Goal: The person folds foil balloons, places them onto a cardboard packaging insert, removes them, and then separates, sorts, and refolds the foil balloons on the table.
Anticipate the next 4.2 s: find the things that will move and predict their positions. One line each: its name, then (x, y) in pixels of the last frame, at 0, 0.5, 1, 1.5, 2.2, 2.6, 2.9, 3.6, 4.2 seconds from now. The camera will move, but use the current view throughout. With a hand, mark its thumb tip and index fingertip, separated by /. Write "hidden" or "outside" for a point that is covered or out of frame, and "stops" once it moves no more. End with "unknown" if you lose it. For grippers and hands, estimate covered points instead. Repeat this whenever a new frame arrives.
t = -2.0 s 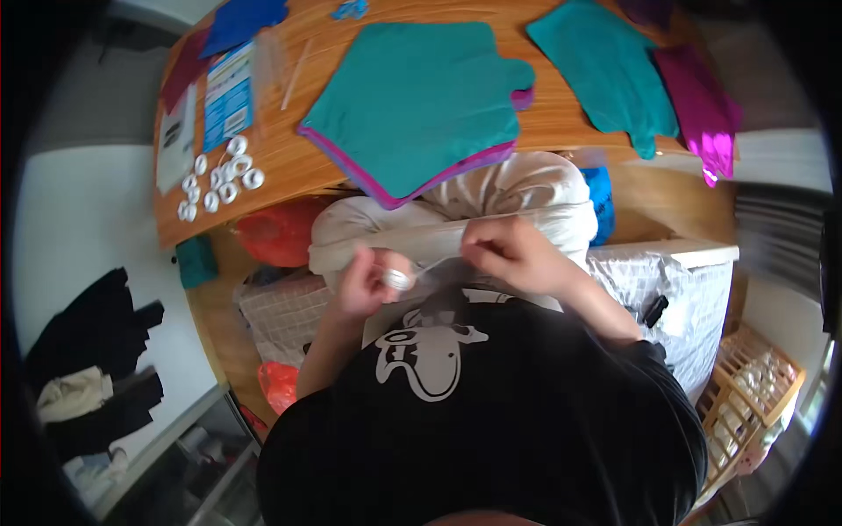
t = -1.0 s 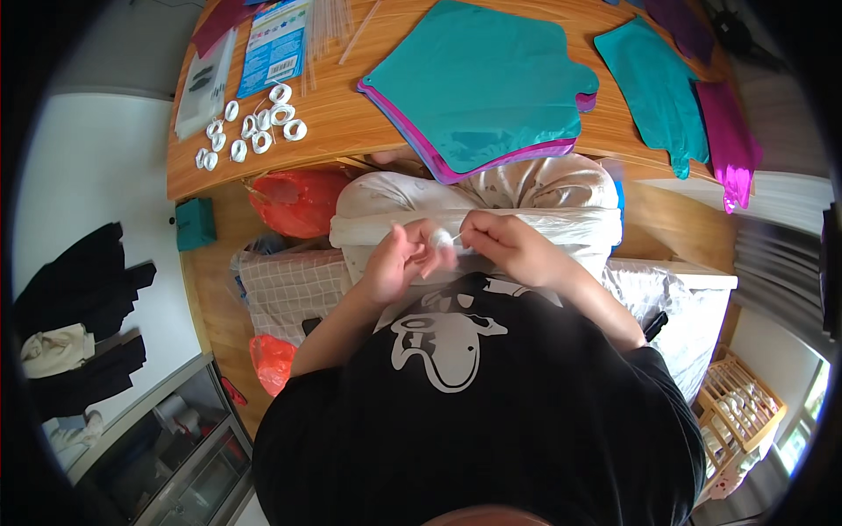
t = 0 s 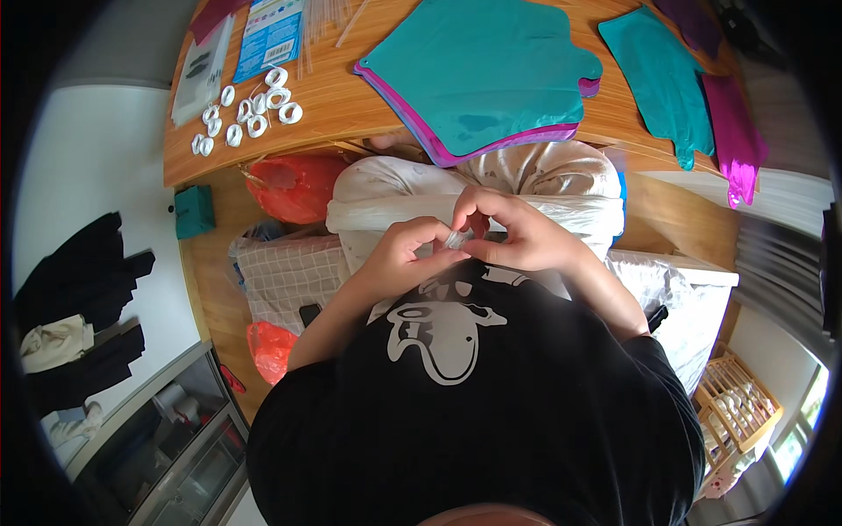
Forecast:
small white ribbon coil: (454, 241) (458, 252) (308, 177) (185, 155) (186, 154) (175, 149) stops
left hand: (461, 257)/(453, 247) (458, 269)/(451, 257) (316, 180)/(305, 175) (183, 157)/(182, 155) (187, 149)/(178, 141) (238, 141)/(224, 123) (364, 99)/(356, 46) (363, 82)/(373, 54) (360, 81)/(370, 62)
right hand: (467, 250)/(456, 225) (472, 267)/(469, 250) (476, 263)/(479, 245) (493, 258)/(495, 246) (497, 262)/(496, 253) (588, 162)/(591, 152) (601, 97)/(596, 47) (580, 99)/(570, 52) (581, 97)/(572, 54)

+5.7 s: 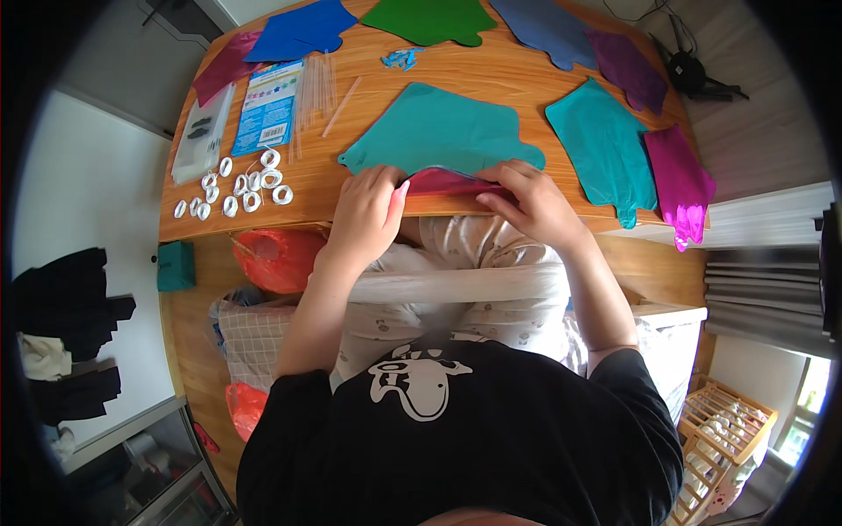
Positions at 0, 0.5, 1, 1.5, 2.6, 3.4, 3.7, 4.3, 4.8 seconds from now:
left hand: (405, 189)/(400, 184) (398, 169)/(388, 140) (396, 168)/(392, 141) (453, 229)/(442, 176) (461, 245)/(460, 187) (466, 242)/(443, 185) (466, 247)/(442, 186) (456, 255)/(431, 194) (436, 246)/(421, 204)
right hand: (489, 195)/(482, 180) (481, 172)/(470, 154) (481, 176)/(466, 163) (482, 181)/(465, 165) (532, 164)/(528, 143) (433, 100)/(442, 82) (441, 118)/(433, 99) (450, 194)/(431, 176) (456, 193)/(445, 178)

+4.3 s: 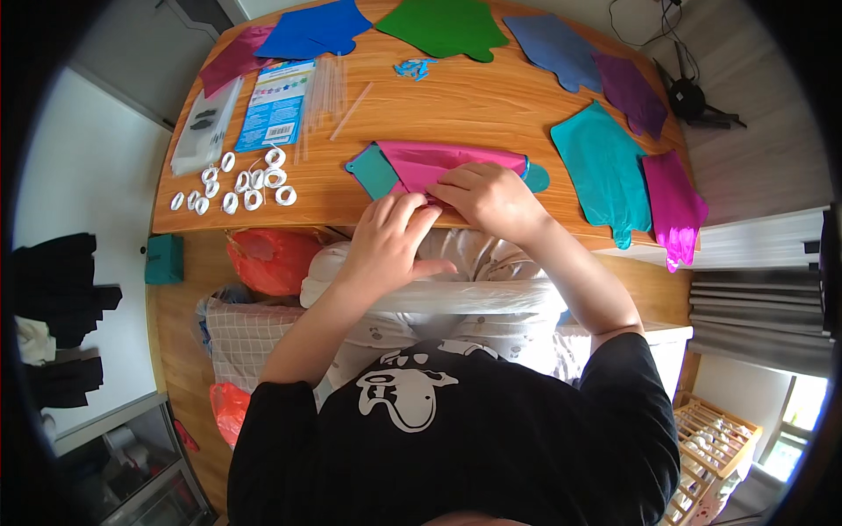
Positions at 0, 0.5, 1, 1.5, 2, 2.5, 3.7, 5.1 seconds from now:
teal and pink foil balloon stack: (441, 168) (439, 172) (439, 172) (440, 173) (442, 171) (442, 169) (460, 176) (443, 250)
left hand: (456, 267)/(434, 206) (437, 258)/(425, 215) (435, 256)/(426, 215) (430, 240)/(425, 208) (422, 195)/(418, 156) (421, 192)/(418, 151) (423, 194)/(417, 153) (416, 264)/(427, 248)
right hand: (453, 207)/(435, 187) (460, 206)/(450, 191) (464, 209)/(455, 195) (464, 211)/(456, 198) (465, 213)/(450, 200) (466, 215)/(448, 198) (527, 160)/(525, 142) (473, 270)/(465, 261)

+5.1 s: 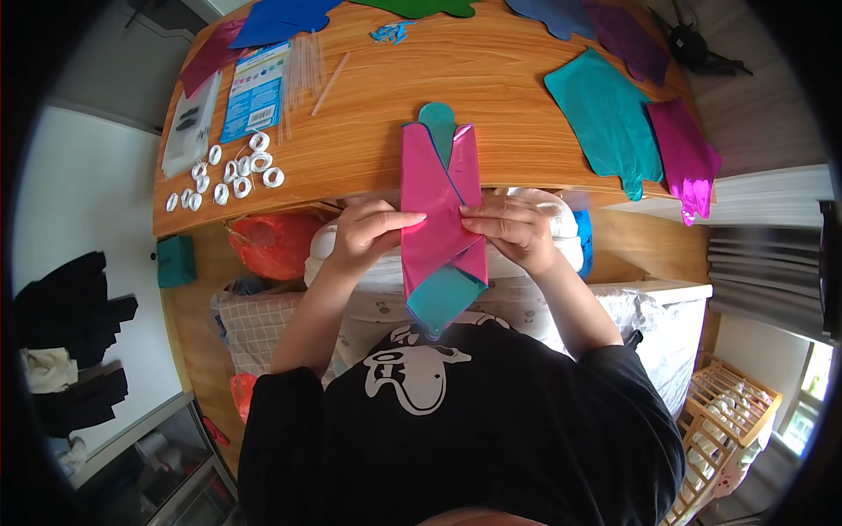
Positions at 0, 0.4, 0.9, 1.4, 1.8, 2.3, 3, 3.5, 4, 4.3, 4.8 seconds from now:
teal and pink foil balloon stack: (441, 214) (442, 222) (441, 184) (442, 175) (442, 212) (431, 137) (420, 137) (420, 138) (424, 141) stops
left hand: (415, 231)/(423, 213) (412, 233)/(419, 216) (417, 229)/(414, 219) (408, 214)/(398, 194) (373, 198)/(404, 175) (406, 198)/(409, 179) (410, 214)/(407, 181) (411, 220)/(405, 183) (401, 213)/(399, 187) (400, 209)/(402, 183) (399, 189)/(395, 159)
right hand: (475, 232)/(465, 223) (478, 233)/(469, 225) (473, 207)/(492, 195) (472, 208)/(494, 200) (474, 226)/(485, 209) (437, 178)/(435, 160) (438, 176)/(422, 164) (426, 183)/(415, 166) stops

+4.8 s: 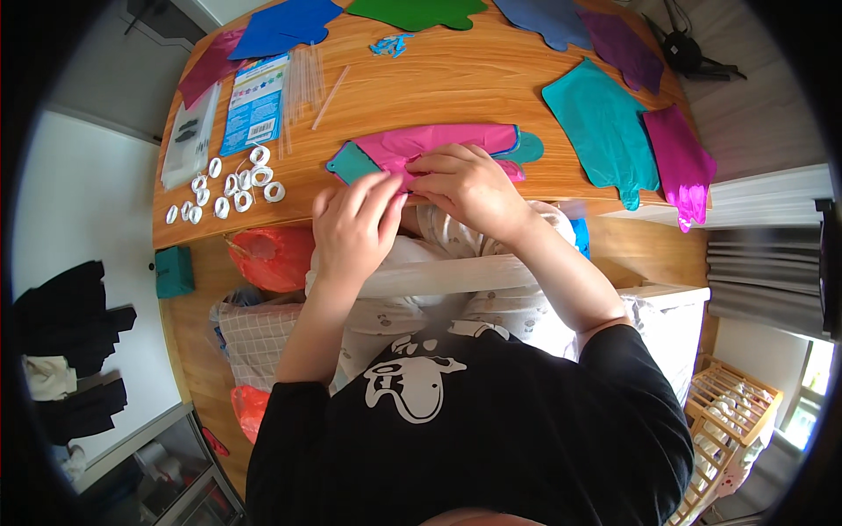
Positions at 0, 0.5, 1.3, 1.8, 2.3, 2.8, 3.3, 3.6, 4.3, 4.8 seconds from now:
teal and pink foil balloon stack: (430, 154) (429, 150) (437, 158) (433, 152) (436, 223) (443, 241) (440, 245) (438, 248) (436, 197) (427, 210)
left hand: (400, 204)/(397, 174) (401, 178)/(395, 138) (395, 176)/(393, 138) (402, 176)/(393, 141) (394, 245)/(401, 215) (410, 255)/(436, 241) (412, 260)/(420, 241) (411, 258)/(416, 246) (407, 241)/(397, 224) (396, 218)/(414, 205)
right hand: (426, 197)/(416, 185) (427, 199)/(421, 188) (468, 146)/(472, 120) (443, 201)/(436, 165) (477, 247)/(455, 227) (478, 255)/(467, 241) (472, 265)/(464, 254) (470, 266)/(460, 256) (462, 232)/(466, 219) (455, 239)/(467, 232)

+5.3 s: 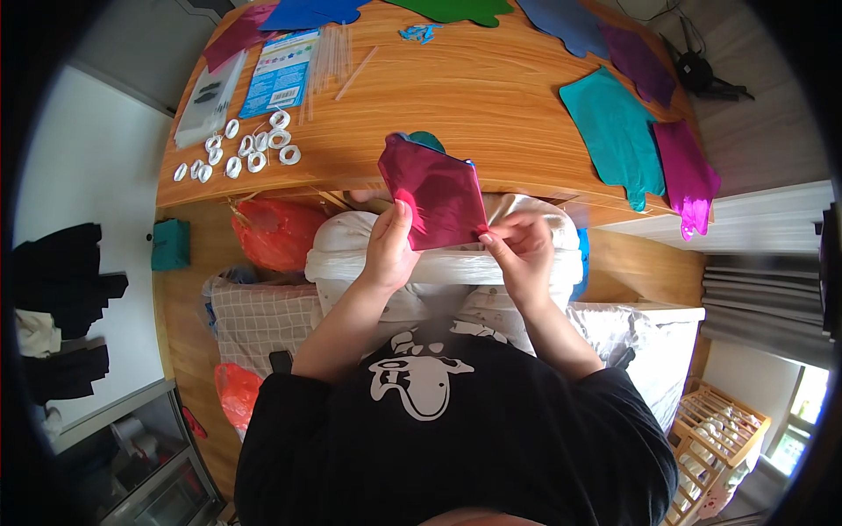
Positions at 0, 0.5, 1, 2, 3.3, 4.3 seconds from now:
teal and pink foil balloon stack: (434, 193) (454, 194) (443, 210) (430, 208) (444, 203) (445, 246)
left hand: (396, 200)/(424, 180) (422, 204)/(446, 210) (392, 196)/(402, 184) (385, 198)/(391, 191) (420, 214)/(416, 203) (391, 222)/(393, 212)
right hand: (482, 236)/(499, 216) (495, 186)/(496, 183) (493, 189)/(480, 201) (477, 212)/(471, 190) (503, 203)/(483, 178) (499, 223)/(496, 203)

